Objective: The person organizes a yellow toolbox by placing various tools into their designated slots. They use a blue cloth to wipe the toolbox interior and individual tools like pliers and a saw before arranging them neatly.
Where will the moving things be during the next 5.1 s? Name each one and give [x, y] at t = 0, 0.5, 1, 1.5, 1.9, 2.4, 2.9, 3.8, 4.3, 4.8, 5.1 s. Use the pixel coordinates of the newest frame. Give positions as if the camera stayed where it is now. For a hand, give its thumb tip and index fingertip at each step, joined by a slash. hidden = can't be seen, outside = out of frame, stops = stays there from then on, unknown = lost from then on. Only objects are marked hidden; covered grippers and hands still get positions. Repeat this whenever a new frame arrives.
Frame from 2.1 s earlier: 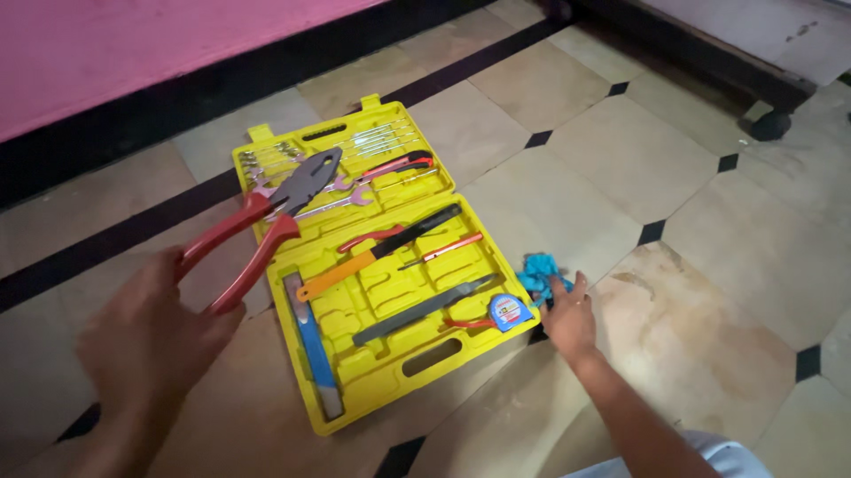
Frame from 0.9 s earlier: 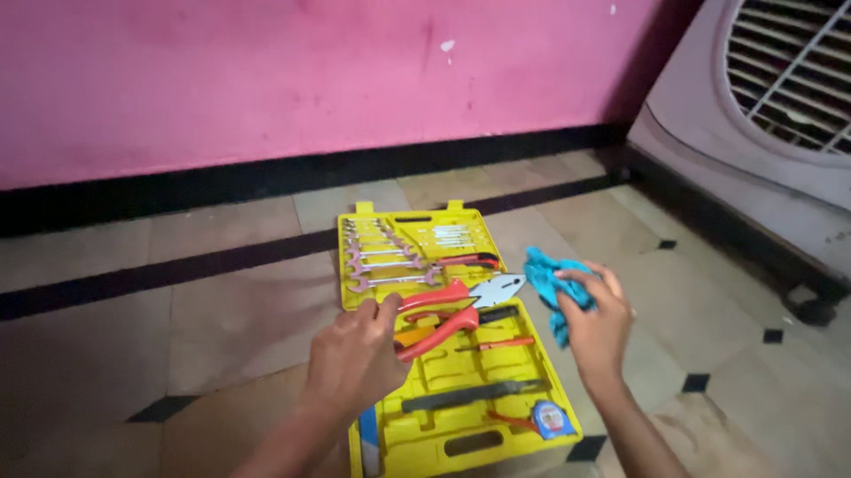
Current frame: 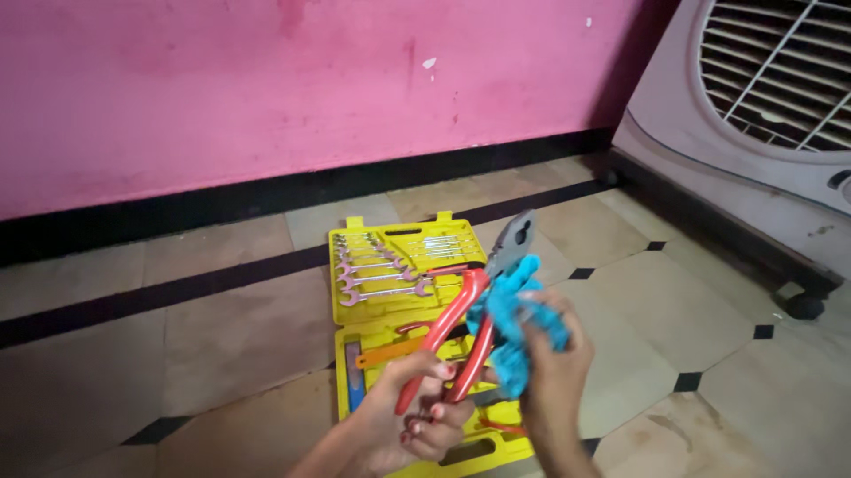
large red-handled combination pliers: [480, 292] [494, 291] [508, 313] [429, 359] [394, 353] [368, 366] [379, 362] [372, 312] [357, 317] [376, 274] [398, 308]
blue cloth: [516, 323] [519, 370] [516, 357] [444, 394] [417, 405] [506, 363] [420, 372] [393, 306] [382, 324] [411, 366] [490, 366]
left hand: [441, 371]/[488, 385] [438, 373]/[500, 392] [453, 374]/[456, 397] [472, 304]/[469, 305] [422, 275]/[421, 292] [367, 266]/[353, 305] [353, 232]/[340, 275] [335, 209]/[368, 231] [316, 211]/[356, 235] [405, 260]/[374, 233] [402, 290]/[413, 254]
right hand: [527, 321]/[529, 304] [534, 360]/[524, 339] [505, 344]/[503, 330] [432, 401]/[432, 378] [412, 409]/[415, 392] [542, 333]/[512, 331] [418, 362]/[412, 350] [421, 310]/[421, 285] [399, 331]/[405, 317] [424, 380]/[432, 361] [489, 329]/[482, 321]

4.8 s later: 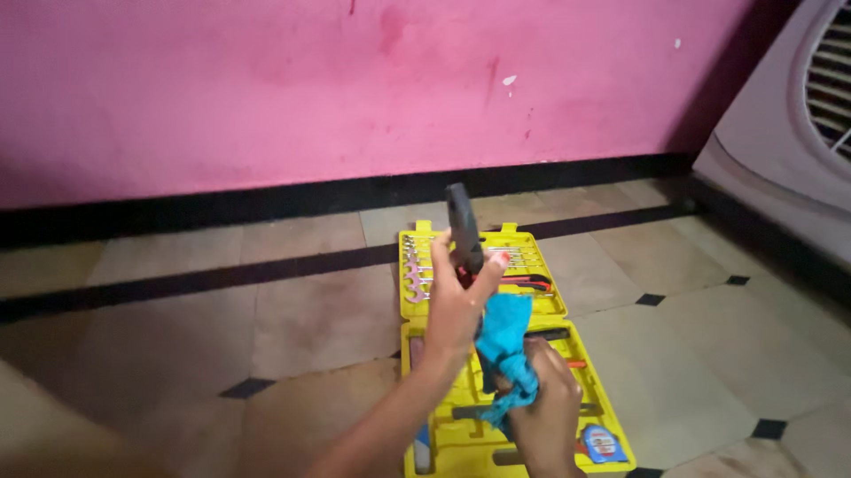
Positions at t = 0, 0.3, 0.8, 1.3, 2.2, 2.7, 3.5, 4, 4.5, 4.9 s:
large red-handled combination pliers: [469, 270] [489, 301] [468, 283] [516, 273] [467, 296] [392, 309] [479, 361] [514, 347] [503, 345] [481, 347]
blue cloth: [505, 352] [564, 366] [522, 370] [537, 326] [552, 364] [684, 459] [695, 470] stops
left hand: [498, 260]/[470, 233] [496, 285]/[507, 254] [467, 279]/[482, 246] [529, 262]/[533, 250] [456, 270]/[470, 273] [384, 291]/[392, 294] [482, 356]/[480, 357] [487, 366]/[481, 383] [497, 365]/[506, 372] [480, 344]/[493, 346]
right hand: [502, 374]/[511, 358] [572, 334]/[564, 327] [510, 357]/[502, 337] [533, 338]/[528, 322] [549, 356]/[543, 336] [672, 454]/[696, 444] [517, 405]/[500, 409] [550, 401]/[533, 397] [522, 397]/[512, 380] [491, 406]/[502, 377]

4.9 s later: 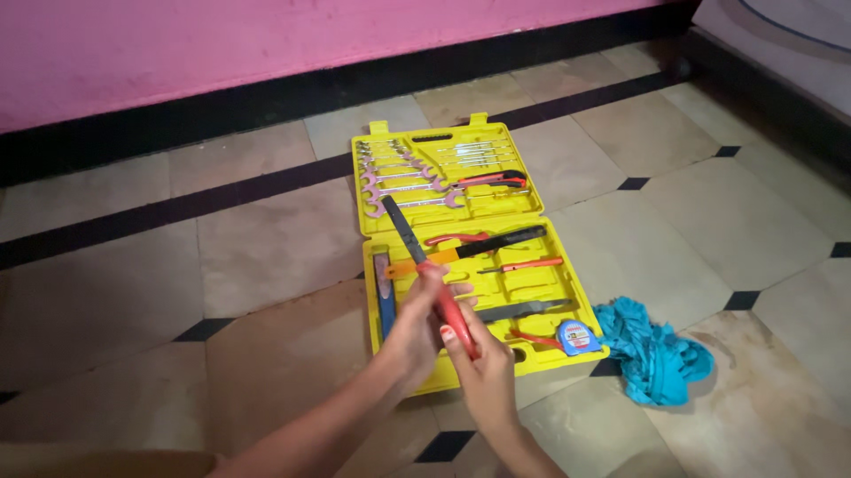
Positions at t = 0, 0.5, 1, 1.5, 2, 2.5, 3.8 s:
large red-handled combination pliers: [429, 275] [415, 280] [331, 296] [340, 303] [353, 304] [360, 327] [367, 282]
orange and black saw: [465, 251] [465, 251] [465, 251] [454, 230] [556, 194] [571, 252] [541, 265]
left hand: [425, 274]/[445, 270] [436, 304]/[435, 283] [352, 301]/[351, 304] [359, 310]/[357, 315] [368, 307]/[368, 309] [374, 325]/[374, 326] [378, 287]/[381, 284]
right hand: [446, 336]/[457, 303] [426, 353]/[443, 319] [511, 268]/[504, 263] [499, 247]/[502, 231] [593, 251]/[606, 238] [598, 299]/[605, 299] [532, 197]/[516, 187]

